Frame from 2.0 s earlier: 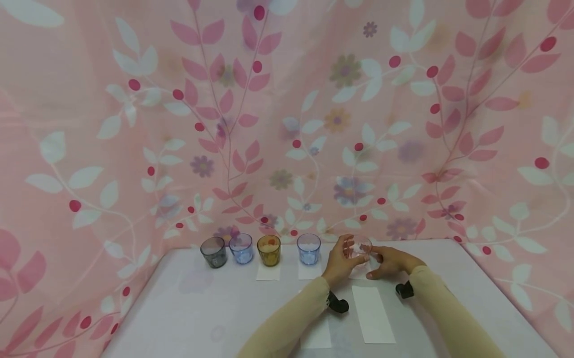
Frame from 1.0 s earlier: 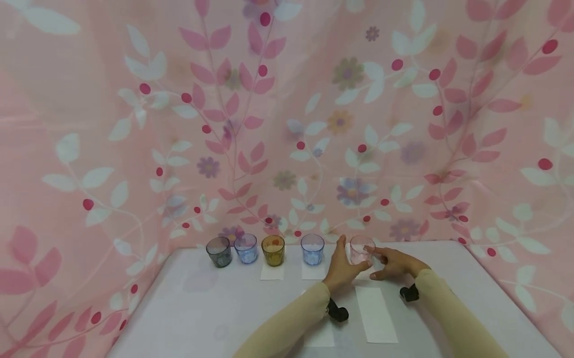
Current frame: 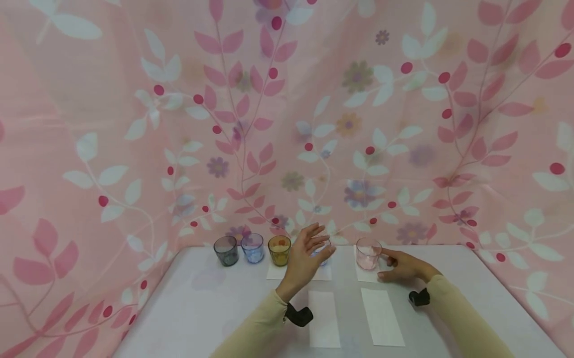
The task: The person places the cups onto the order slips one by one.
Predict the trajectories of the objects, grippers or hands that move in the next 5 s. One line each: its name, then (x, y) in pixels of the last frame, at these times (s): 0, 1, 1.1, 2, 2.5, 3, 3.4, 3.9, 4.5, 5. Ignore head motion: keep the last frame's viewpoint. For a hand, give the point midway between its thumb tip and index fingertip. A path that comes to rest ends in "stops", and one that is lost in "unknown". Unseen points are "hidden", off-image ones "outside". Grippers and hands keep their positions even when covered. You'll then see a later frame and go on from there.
left hand: (325, 235) (227, 233) (224, 237) (222, 246) stops
right hand: (377, 265) (380, 263) (380, 262) (380, 260) (389, 261) (385, 281) (355, 297) (332, 313) (331, 316) (331, 317)

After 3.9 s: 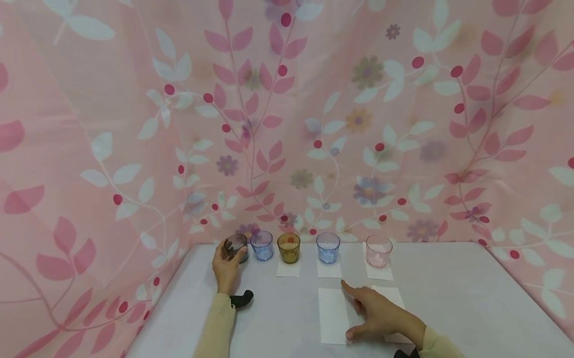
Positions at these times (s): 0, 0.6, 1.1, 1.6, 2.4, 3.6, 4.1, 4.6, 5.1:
dark gray glass cup: (237, 248) (237, 248) (236, 246) (238, 231) (295, 243) (338, 295) (335, 303) stops
left hand: (233, 244) (233, 244) (231, 241) (233, 227) (290, 241) (338, 292) (333, 300) stops
right hand: (343, 310) (341, 313) (341, 314) (341, 313) (341, 314) (347, 326) (350, 327) stops

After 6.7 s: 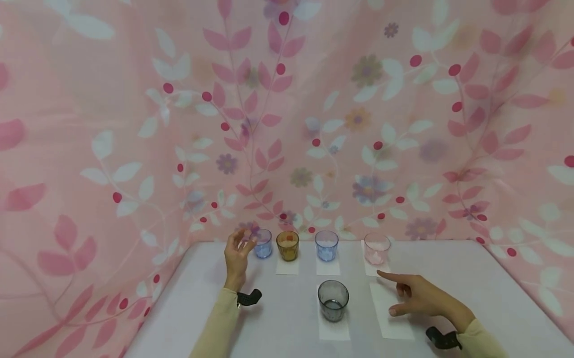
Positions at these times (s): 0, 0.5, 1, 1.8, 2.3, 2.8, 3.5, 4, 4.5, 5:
blue glass cup: (262, 244) (263, 244) (263, 243) (257, 233) (294, 231) (326, 249) (365, 273) (380, 285) (386, 296) (389, 301)
left hand: (247, 235) (256, 238) (259, 239) (254, 230) (289, 230) (321, 247) (361, 268) (377, 281) (387, 293) (391, 299)
right hand: (383, 293) (397, 304) (397, 308) (397, 308) (397, 308) (397, 308) (397, 309) (398, 309) stops

